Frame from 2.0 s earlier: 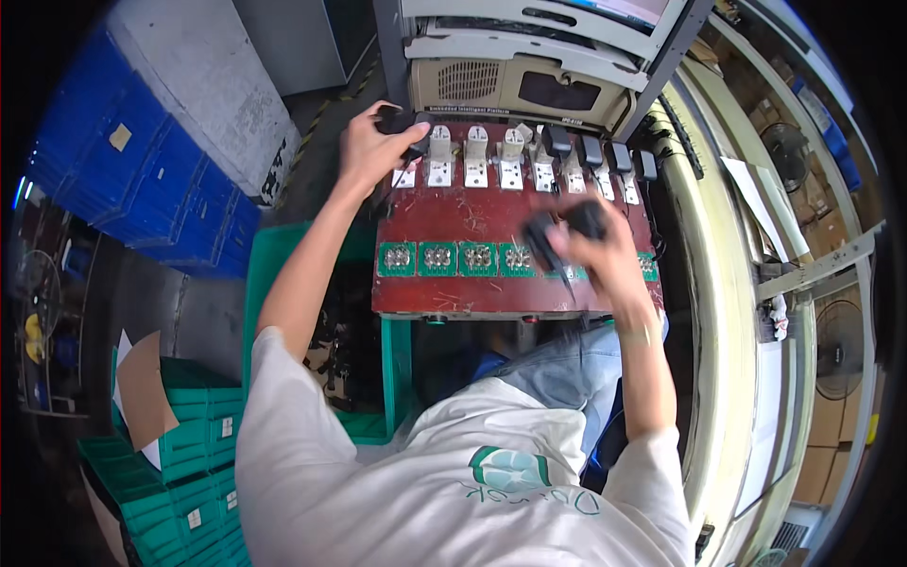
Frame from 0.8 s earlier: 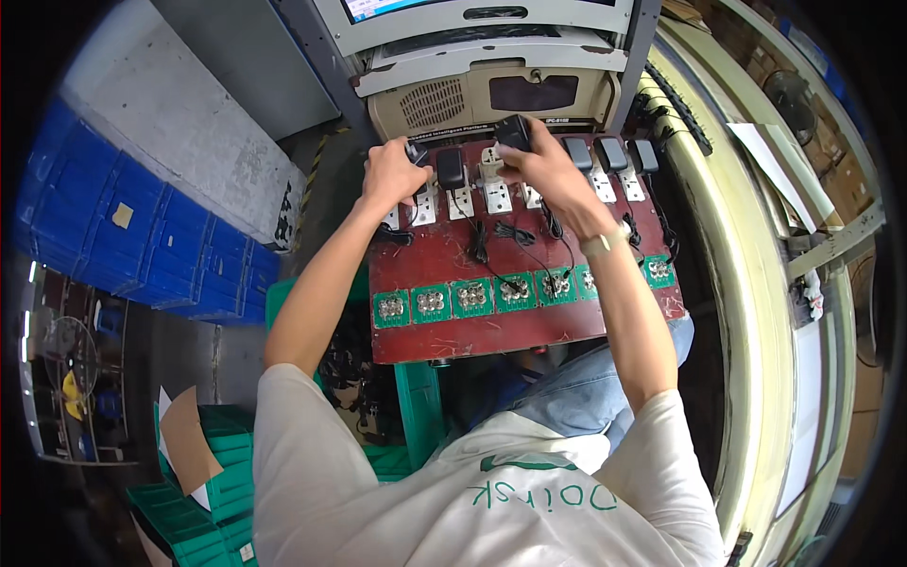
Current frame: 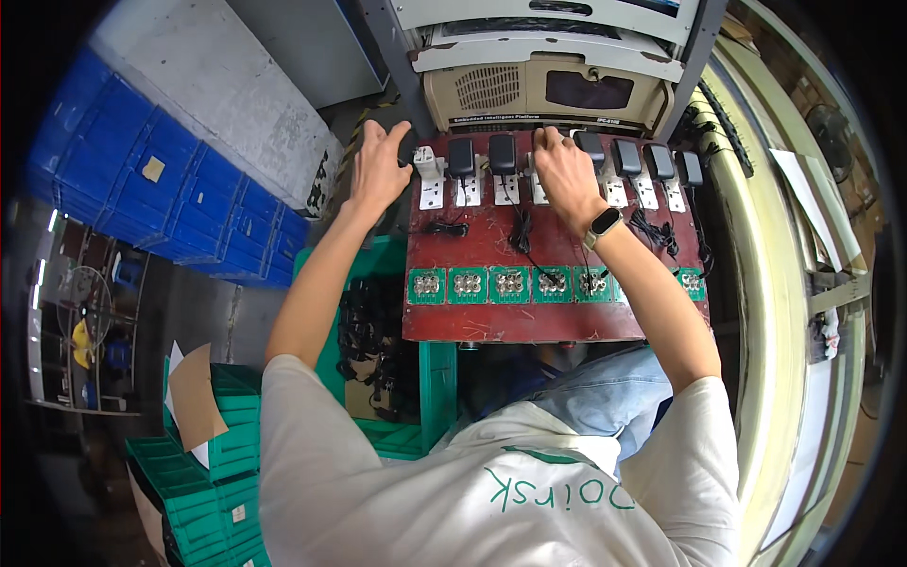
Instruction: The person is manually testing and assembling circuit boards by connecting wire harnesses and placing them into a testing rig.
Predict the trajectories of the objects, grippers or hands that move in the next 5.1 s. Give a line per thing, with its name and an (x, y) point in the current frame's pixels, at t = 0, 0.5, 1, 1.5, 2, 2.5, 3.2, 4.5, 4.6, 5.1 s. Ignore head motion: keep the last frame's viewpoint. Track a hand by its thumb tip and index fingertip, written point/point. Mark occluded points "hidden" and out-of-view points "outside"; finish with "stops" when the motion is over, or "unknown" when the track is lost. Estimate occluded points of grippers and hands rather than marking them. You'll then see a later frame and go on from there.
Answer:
black power adapter: (405, 147) (415, 160) stops
left hand: (398, 165)/(405, 125) (405, 174)/(420, 143) (521, 216)/(510, 198) (491, 227)/(506, 226) (495, 252)/(484, 248) (528, 228)/(519, 221) (497, 260)/(496, 223) (435, 193)/(428, 178) (446, 194)/(438, 181) (410, 233)/(415, 212)
right hand: (548, 156)/(545, 135) (545, 173)/(540, 137) (552, 201)/(580, 170) (564, 233)/(557, 235) (570, 311)/(561, 301) (580, 274)/(583, 276) (570, 270)/(572, 269) (528, 277)/(527, 263) (512, 272)/(515, 255) (472, 258)/(460, 243)

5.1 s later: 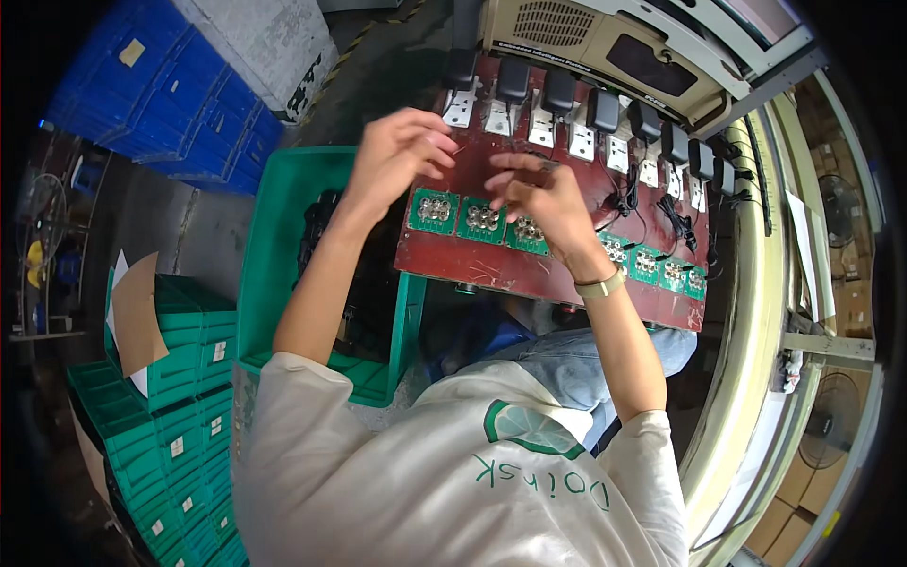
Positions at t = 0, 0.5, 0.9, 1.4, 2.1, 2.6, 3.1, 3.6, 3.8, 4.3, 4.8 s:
left hand: (428, 147)/(438, 126) (386, 193)/(400, 182) (389, 191)/(391, 183) (434, 200)/(433, 191) (440, 206)/(435, 203) (437, 270)/(434, 264) (493, 296)/(498, 287) (618, 247)/(618, 242) (631, 239)/(626, 236) (633, 241)/(632, 233) (666, 265)/(661, 262)
right hand: (498, 192)/(485, 173) (562, 244)/(569, 239) (478, 246)/(508, 261) (522, 227)/(518, 229) (505, 214)/(504, 205) (491, 229)/(491, 211) (642, 294)/(645, 291) (642, 254)/(647, 268) (646, 251)/(649, 266) (654, 268)/(657, 266) (692, 268)/(692, 271)

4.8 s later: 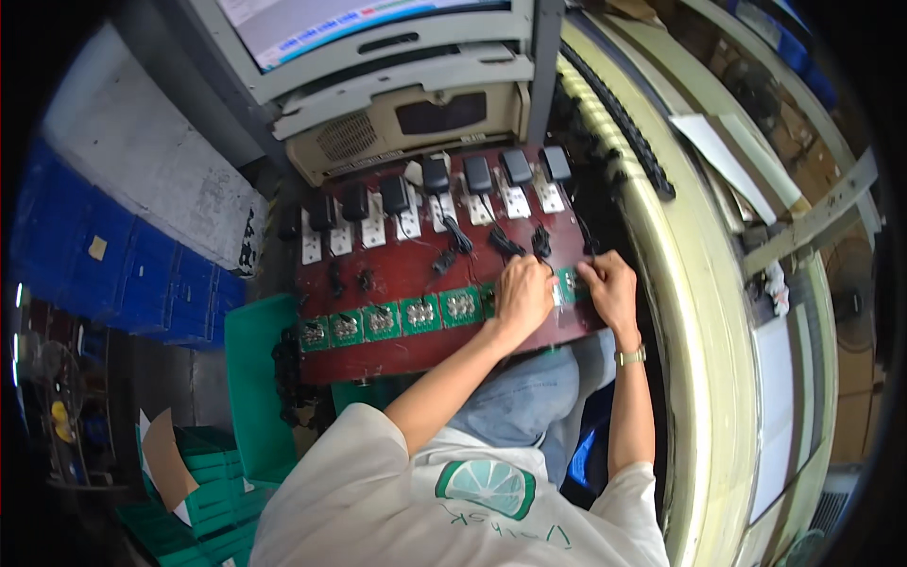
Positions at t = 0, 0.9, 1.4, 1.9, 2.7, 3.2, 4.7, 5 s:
black power adapter: (435, 174) (435, 174) hidden hidden (430, 163) (458, 99) (472, 162) (483, 170)
black power adapter: (478, 173) (478, 173) (501, 143) (777, 437) hidden hidden hidden hidden
black power adapter: (516, 166) (551, 156) (539, 153) (780, 506) hidden hidden hidden hidden
black power adapter: (556, 163) (571, 134) (558, 162) (783, 506) hidden hidden hidden hidden
left hand: (549, 280)/(544, 279) (498, 187)/(489, 159) (490, 155)/(482, 130) (755, 463)/(795, 423) (458, 174)/(427, 165) (474, 122)/(454, 107) (508, 179)/(476, 162) (479, 169)/(464, 172)
right hand: (582, 266)/(587, 268) (537, 175)/(566, 164) (500, 160)/(525, 156) (759, 501)/(772, 486) (545, 322)/(548, 314) (490, 261)/(500, 258) (520, 281)/(523, 281) (522, 289)/(521, 283)

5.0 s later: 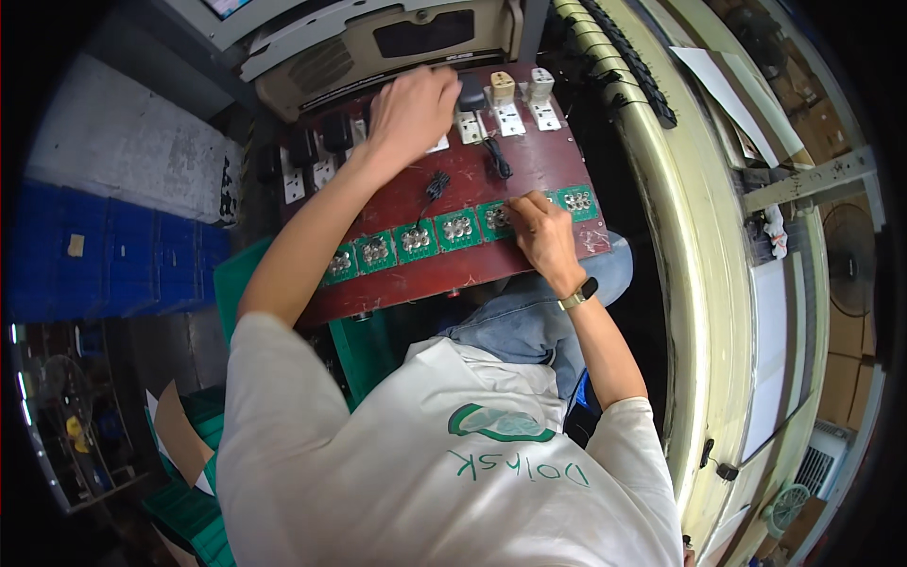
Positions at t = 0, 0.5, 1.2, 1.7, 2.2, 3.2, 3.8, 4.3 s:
black power adapter: hidden hidden (645, 109) (654, 111) (450, 197) (387, 90) (403, 98) (416, 103)
black power adapter: hidden hidden (659, 131) (676, 145) (512, 74) (499, 84) stops
black power adapter: hidden hidden (685, 132) (695, 172) (533, 71) (551, 62) (533, 76) (543, 82)
left hand: (460, 93)/(443, 96) (493, 151)/(485, 151) (653, 119)/(624, 98) (667, 128)/(657, 138) (427, 188)/(465, 197) (388, 90)/(377, 78) (393, 100)/(385, 88) (427, 121)/(390, 96)
right hand: (512, 213)/(511, 207) (673, 107)/(677, 125) (662, 126)/(653, 137) (680, 166)/(672, 142) (523, 98)/(523, 74) (555, 83)/(559, 59) (532, 97)/(540, 70) (566, 165)/(582, 146)

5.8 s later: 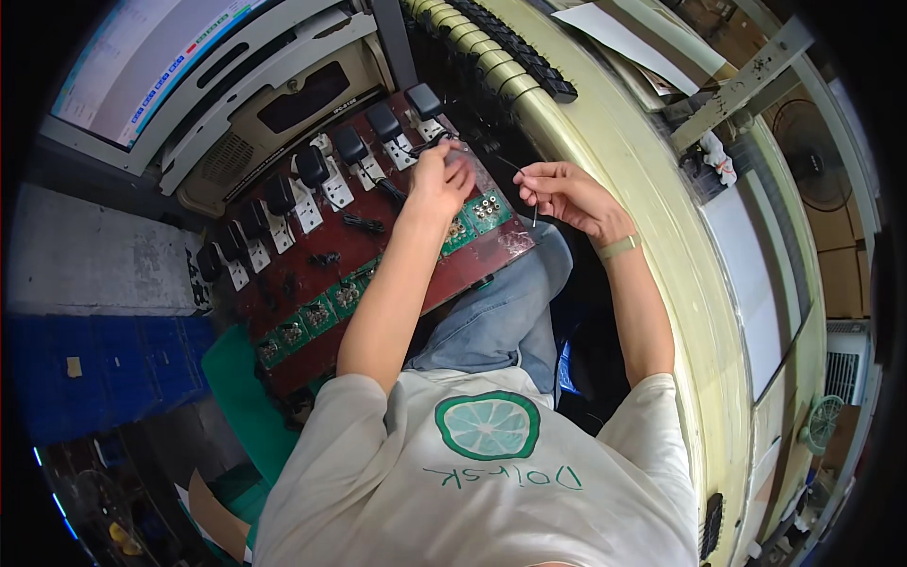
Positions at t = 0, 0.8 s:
left hand: (450, 147)/(457, 152) (428, 258)/(450, 260)
right hand: (528, 181)/(531, 177) (498, 197)/(507, 192)

